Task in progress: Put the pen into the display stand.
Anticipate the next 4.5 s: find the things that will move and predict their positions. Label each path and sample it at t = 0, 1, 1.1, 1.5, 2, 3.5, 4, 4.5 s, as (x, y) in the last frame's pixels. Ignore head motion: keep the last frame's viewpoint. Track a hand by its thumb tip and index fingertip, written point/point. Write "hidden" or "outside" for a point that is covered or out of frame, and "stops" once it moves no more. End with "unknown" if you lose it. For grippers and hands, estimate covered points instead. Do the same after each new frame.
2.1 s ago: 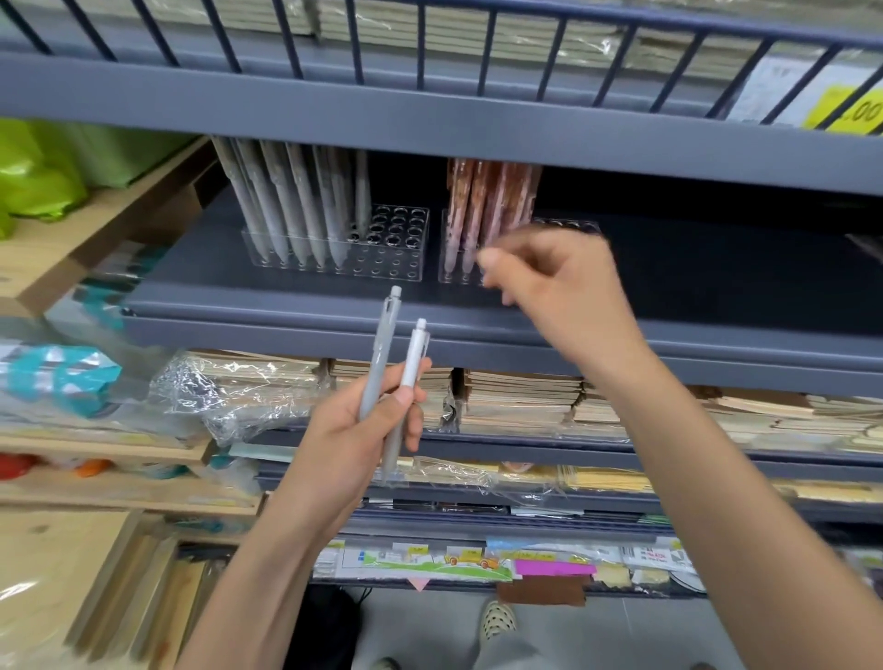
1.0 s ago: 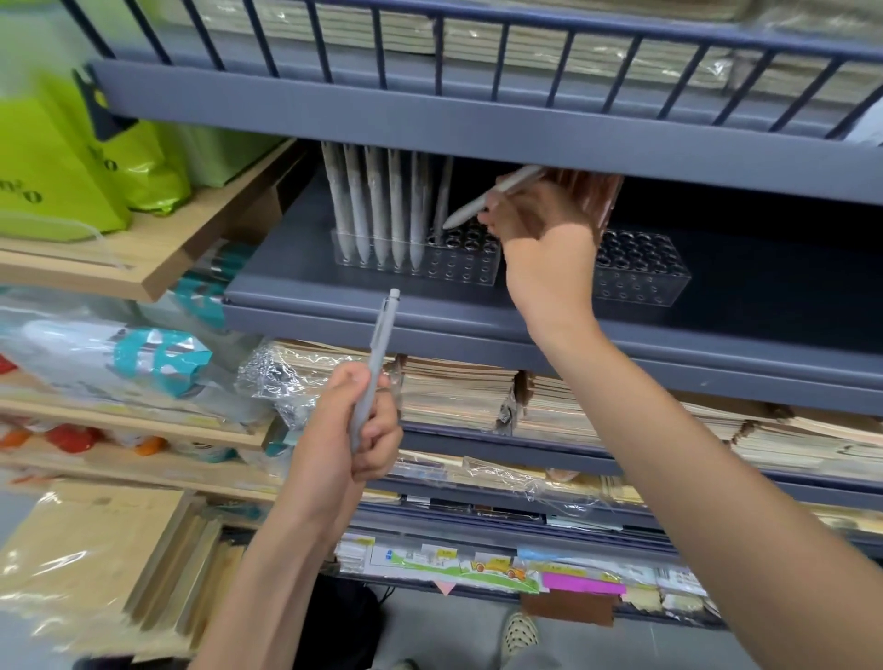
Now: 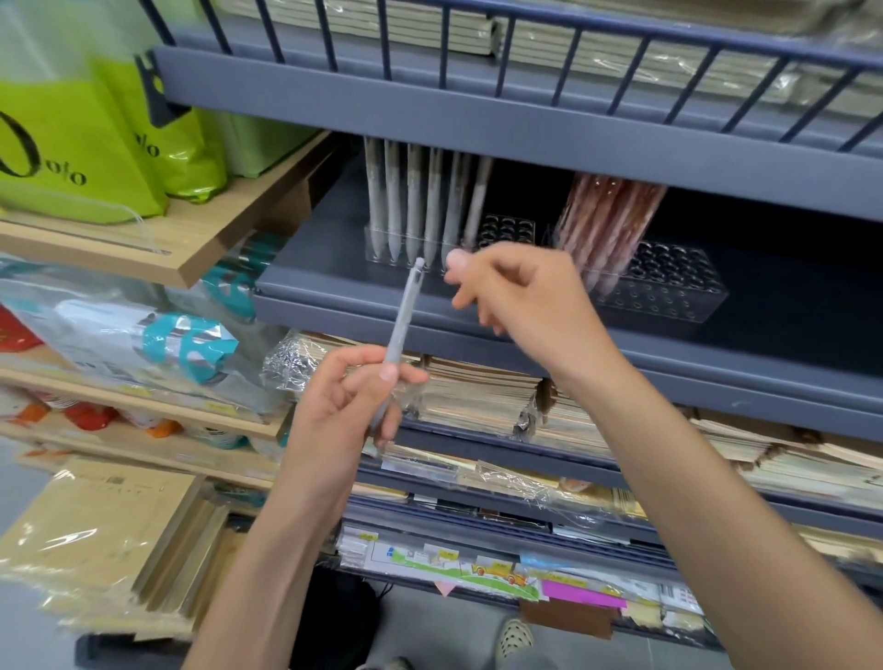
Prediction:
gray pen: (399, 338) (494, 210) (488, 210) (476, 212) (475, 213) (471, 220) (471, 220) hidden
left hand: (394, 366)/(395, 361) (387, 327)/(368, 287) (387, 326)/(368, 288) (385, 326)/(367, 286) (385, 327)/(367, 287) (323, 326)/(348, 306) (364, 610)/(377, 620) outside
right hand: (455, 257)/(453, 289) (503, 200)/(506, 190) (490, 189)/(495, 187) (473, 195)/(486, 202) (476, 195)/(482, 197) (564, 248)/(553, 248) outside/(628, 669) outside

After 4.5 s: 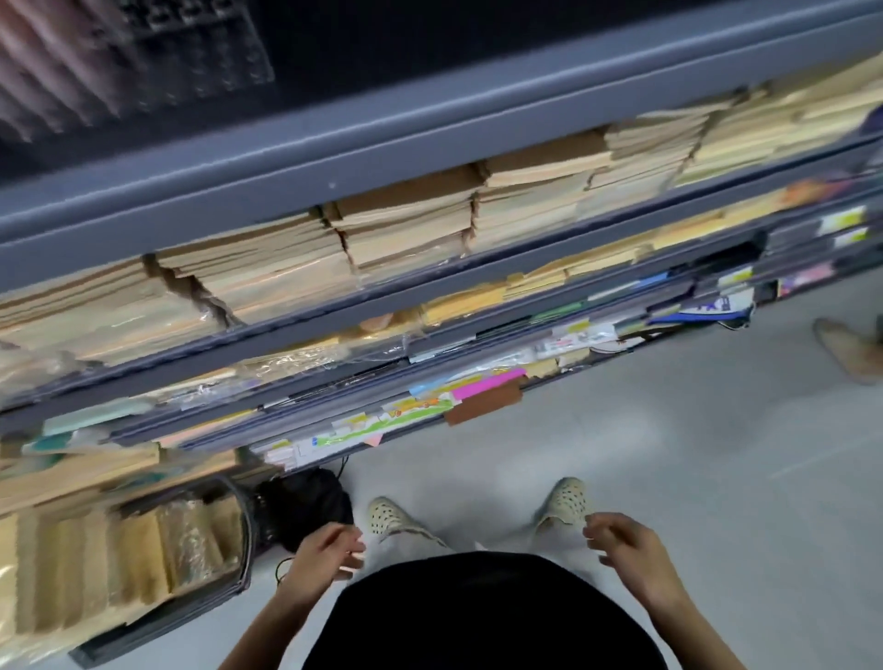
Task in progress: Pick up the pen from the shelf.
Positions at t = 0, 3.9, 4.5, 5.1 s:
right hand: (595, 539)/(584, 537) outside outside outside

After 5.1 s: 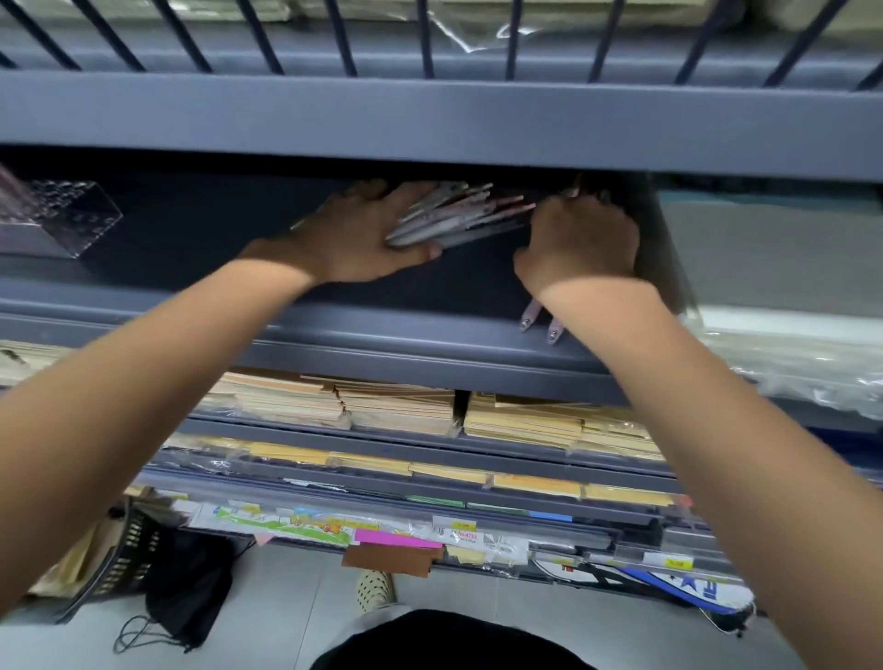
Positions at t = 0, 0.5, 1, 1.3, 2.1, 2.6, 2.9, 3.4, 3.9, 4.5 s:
bundle of pink and gray pens: (428, 220) (407, 217) (392, 224) (372, 224) (358, 225) (357, 221) (360, 224) (359, 227) (356, 209) (367, 217)
pile of pink and gray pens: (568, 256) (513, 240) stops
left hand: (440, 255)/(430, 182) (383, 239)/(404, 187) (360, 247)/(370, 167) (346, 237)/(334, 174) (294, 171)/(303, 198) (353, 253)/(352, 182) (343, 281)/(355, 204) (360, 268)/(332, 235) (350, 238)/(337, 232) (369, 242)/(335, 243)
right hand: (536, 244)/(547, 219) (468, 237)/(473, 188) (478, 188)/(477, 179) (442, 188)/(444, 211) (430, 192)/(411, 214) (418, 205)/(413, 206) (419, 250)/(428, 222) (450, 266)/(463, 229) (453, 266)/(465, 231) (444, 221)/(467, 181)

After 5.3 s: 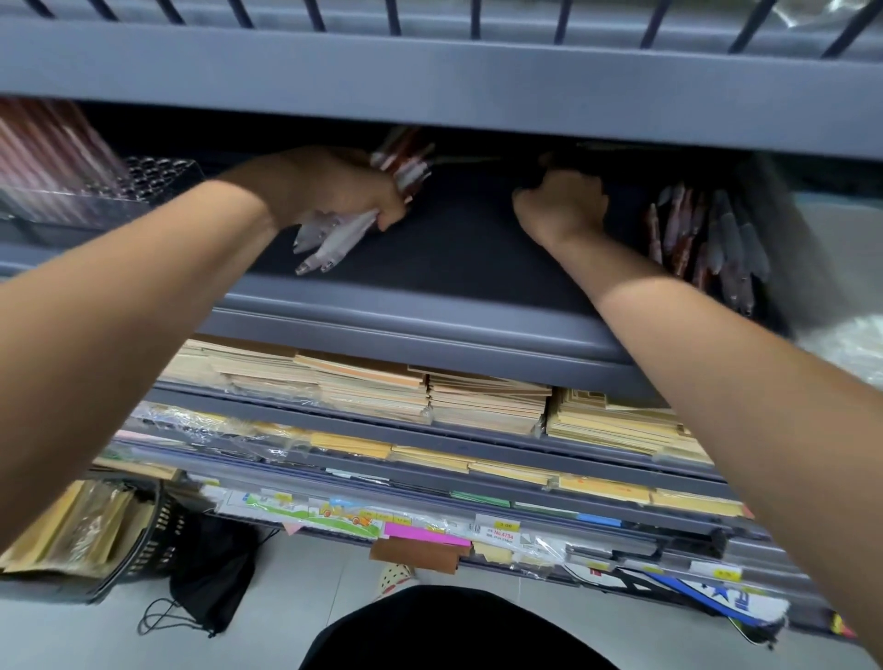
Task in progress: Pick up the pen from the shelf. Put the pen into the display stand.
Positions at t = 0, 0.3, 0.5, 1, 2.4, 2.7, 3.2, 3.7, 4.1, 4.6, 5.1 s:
bundle of pink and gray pens: (366, 202) (340, 205) (332, 203) (386, 284) outside outside outside outside outside outside outside
white pen: (469, 160) (450, 161) (466, 171) (643, 252) outside outside outside outside outside outside outside
left hand: (394, 221)/(367, 213) (362, 214)/(357, 218) (354, 204)/(347, 204) (421, 292)/(421, 279) outside outside outside outside outside outside outside
right hand: (529, 188)/(541, 175) (492, 170)/(504, 144) (493, 173)/(506, 169) (680, 240)/(660, 255) outside outside outside outside outside outside outside

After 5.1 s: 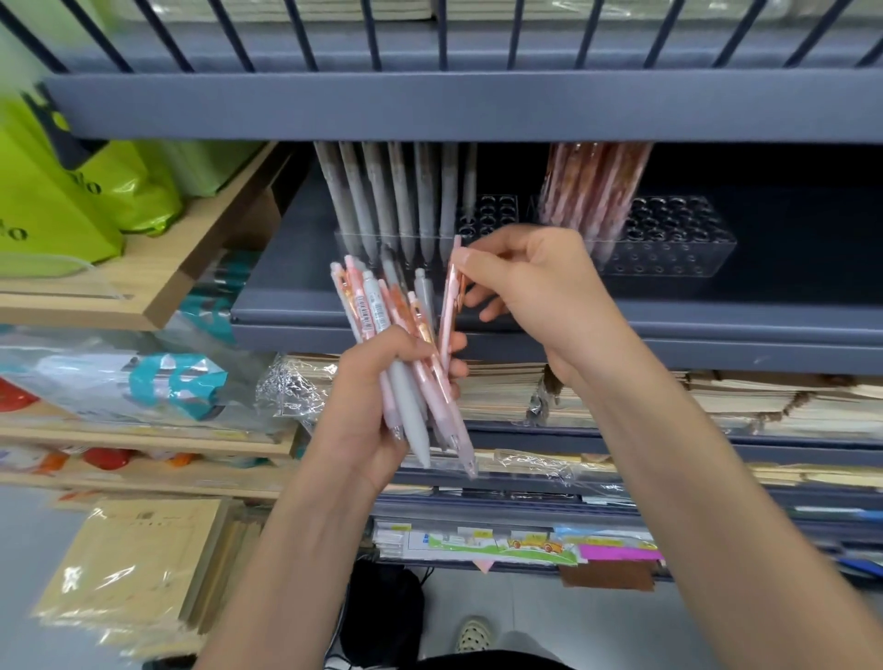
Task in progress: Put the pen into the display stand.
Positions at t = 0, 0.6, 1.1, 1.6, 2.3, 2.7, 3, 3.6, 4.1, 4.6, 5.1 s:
bundle of pink and gray pens: (397, 354) (335, 341) (402, 343) (450, 343) (465, 342) (473, 351) (461, 351) (467, 346) (454, 339) (455, 364) (456, 390)
pink pen: (450, 304) (554, 226) (761, 181) (653, 195) (653, 199) (676, 185) (676, 185) (676, 185) hidden hidden hidden
pink pen: hidden hidden hidden (469, 339) (488, 353) (502, 372) (514, 336) (727, 185) (637, 209) stops
pink pen: hidden hidden hidden hidden hidden hidden hidden hidden hidden (493, 285) (503, 321)
gray pen: hidden hidden hidden hidden hidden (502, 306) (487, 315) (499, 312) (483, 306) (490, 334) (499, 362)
left hand: (435, 354)/(448, 332) (369, 328)/(367, 325) (436, 337)/(438, 334) (490, 333)/(501, 327) (505, 352)/(514, 328) (517, 372)/(517, 332) (506, 369)/(504, 336) (523, 364)/(499, 334) (502, 363)/(489, 327) (499, 400)/(491, 358) (502, 439)/(517, 379)
right hand: (457, 255)/(458, 266) (604, 217)/(610, 196) (772, 215)/(813, 168) (664, 161)/(660, 177) (677, 171)/(673, 185) (510, 311)/(519, 313) (539, 270)/(545, 269) (792, 165)/(810, 147) (659, 164)/(662, 159) (670, 189)/(654, 187) (502, 261)/(486, 267)

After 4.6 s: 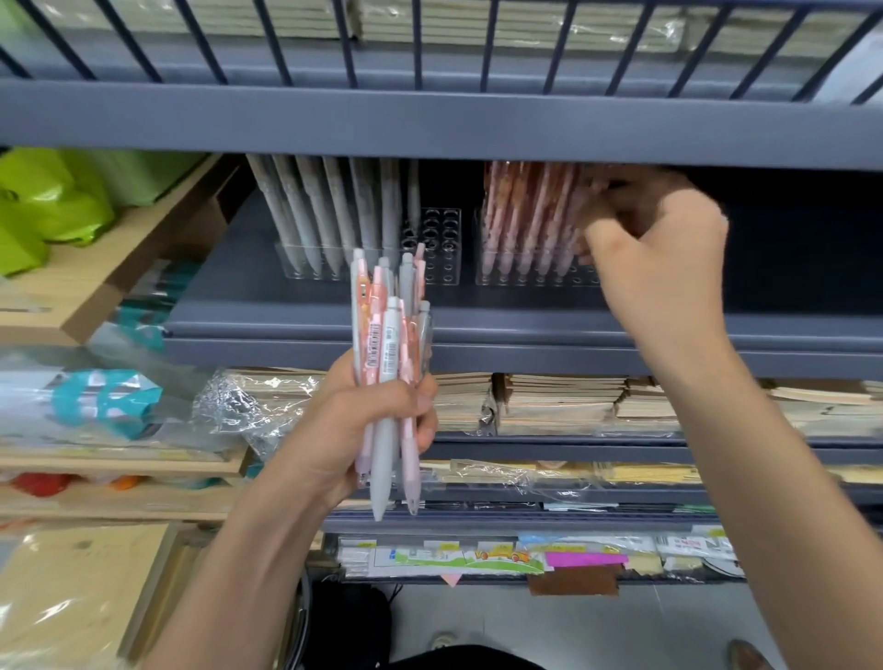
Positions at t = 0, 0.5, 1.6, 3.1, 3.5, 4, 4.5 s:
bundle of pink and gray pens: (389, 376) (386, 402) (445, 382) (431, 375) (358, 356) (296, 365) (263, 373)
pink pen: (418, 297) (426, 332) (728, 192) (599, 202) (599, 202) hidden hidden
gray pen: (424, 345) (429, 373) (483, 357) (479, 362) (460, 328) (483, 203) (411, 200)
left hand: (431, 411)/(426, 369) (429, 449)/(449, 389) (488, 417)/(491, 351) (477, 400)/(482, 345) (391, 369)/(407, 352) (323, 364)/(340, 350) (298, 371)/(314, 354)
right hand: (590, 205)/(575, 203) (435, 273)/(420, 279) (698, 217)/(711, 195) (487, 321)/(487, 319) (478, 274)/(474, 276) (508, 209)/(520, 196) (418, 149)/(437, 157)

